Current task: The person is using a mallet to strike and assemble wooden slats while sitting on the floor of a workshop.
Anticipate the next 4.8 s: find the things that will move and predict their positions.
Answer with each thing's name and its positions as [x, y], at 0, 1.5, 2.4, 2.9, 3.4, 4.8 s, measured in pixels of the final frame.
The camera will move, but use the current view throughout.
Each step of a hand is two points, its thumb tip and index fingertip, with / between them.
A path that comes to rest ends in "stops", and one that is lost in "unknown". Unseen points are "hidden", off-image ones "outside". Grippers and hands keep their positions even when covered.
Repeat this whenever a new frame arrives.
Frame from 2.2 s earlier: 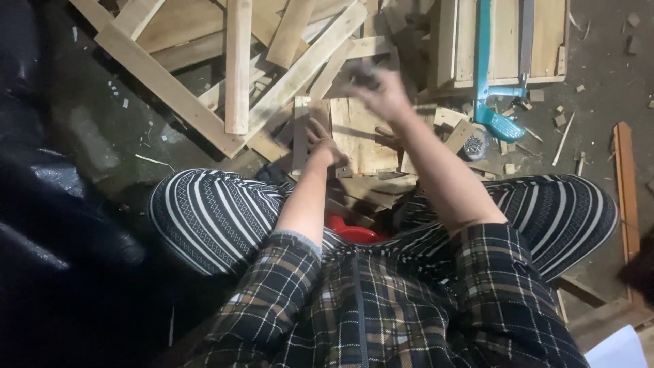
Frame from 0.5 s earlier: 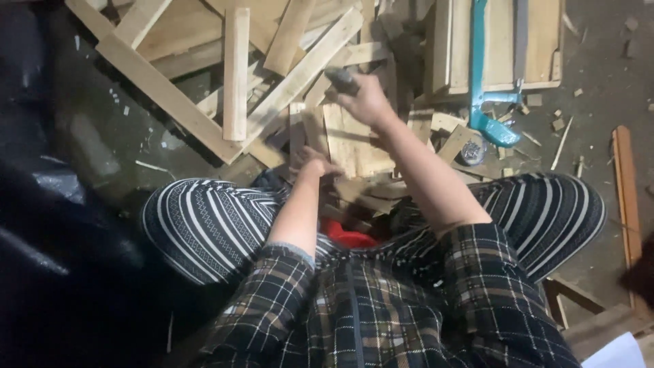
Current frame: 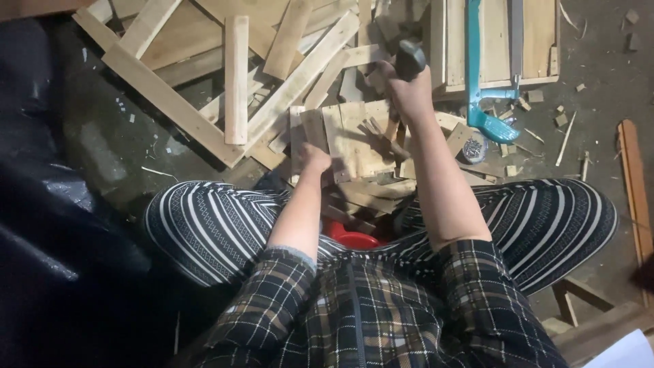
claw hammer with black grip: [401, 107] [435, 123] [441, 125] [445, 123] [391, 108] [429, 109]
small slatted wooden panel: [353, 140] [365, 109] [348, 123] [347, 127] [353, 128] [348, 131]
short brown wooden slat: [316, 136] [323, 122] [318, 116] [315, 116] [317, 104] [364, 113]
left hand: [325, 158]/[308, 149] [321, 96]/[310, 111] [371, 139]/[375, 127] [381, 170]/[380, 159] [331, 129]/[324, 125] [315, 126]/[296, 142]
right hand: [382, 66]/[385, 68] [474, 53]/[471, 74] [447, 76]/[449, 85] [449, 78]/[450, 84] [373, 84]/[376, 84] [410, 77]/[417, 81]

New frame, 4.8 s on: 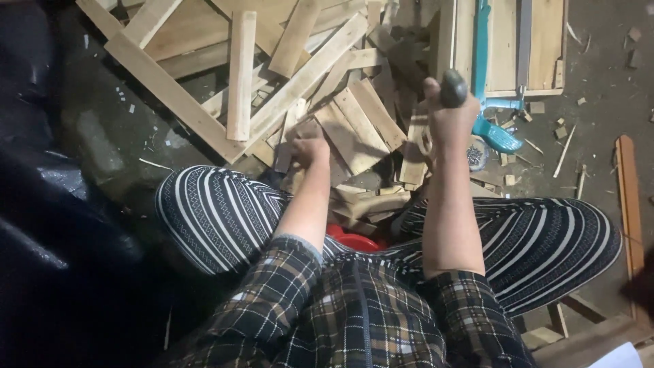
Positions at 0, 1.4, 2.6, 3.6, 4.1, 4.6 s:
claw hammer with black grip: [439, 114] [388, 115] [454, 117] [436, 102] [464, 118] [400, 133]
short brown wooden slat: [378, 114] [392, 134] stops
left hand: [319, 122]/[298, 138] [354, 151]/[315, 118] [353, 150]/[314, 118] [351, 155]/[316, 121] stops
right hand: [424, 81]/[429, 86] [348, 129]/[347, 115] [471, 76]/[474, 84] [429, 85]/[437, 79] [480, 76]/[484, 88] [385, 121]/[385, 108]

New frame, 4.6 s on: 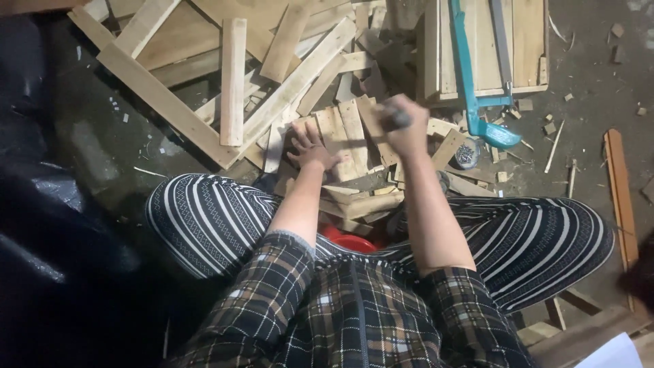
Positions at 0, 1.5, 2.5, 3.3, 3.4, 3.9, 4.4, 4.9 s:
claw hammer with black grip: [393, 131] [377, 197] stops
short brown wooden slat: [379, 131] [378, 127] [381, 121] [383, 117] [384, 114] [379, 106] [354, 87] [345, 88]
left hand: [348, 155]/[307, 122] [349, 158]/[310, 124] [349, 156]/[309, 124] [345, 157]/[309, 122] [346, 158]/[309, 123] [347, 119]/[327, 107] [341, 65]/[337, 65] [323, 69]/[317, 77]
right hand: [378, 119]/[377, 107] [385, 149]/[394, 122] [390, 142]/[394, 117] [392, 135]/[392, 123] [395, 128]/[394, 123] [380, 130]/[378, 124] [392, 102]/[391, 111] [394, 129]/[395, 144]

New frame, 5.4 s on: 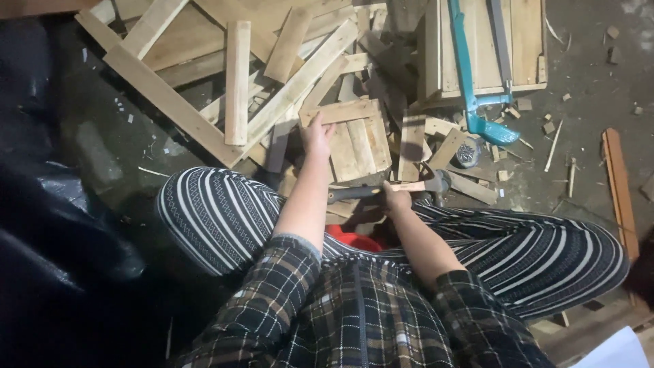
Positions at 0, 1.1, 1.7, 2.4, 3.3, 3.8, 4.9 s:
claw hammer with black grip: [384, 189] [387, 151] [403, 136] [387, 159] [395, 149] [392, 152] [399, 144]
short brown wooden slat: [340, 112] [339, 115] [341, 122] [331, 118] [336, 123] [338, 128] [343, 126]
left hand: [321, 109]/[314, 119] [322, 111]/[315, 117] [340, 92]/[325, 97] [348, 125]/[338, 115] [347, 137]/[343, 110] [346, 139]/[342, 112] [355, 137]/[346, 113]
right hand: [380, 181]/[388, 198] [382, 131]/[381, 131] [397, 121]/[397, 110] [378, 142]/[381, 137] [394, 128]/[391, 129] [396, 130]/[391, 133] [405, 124]/[398, 123]

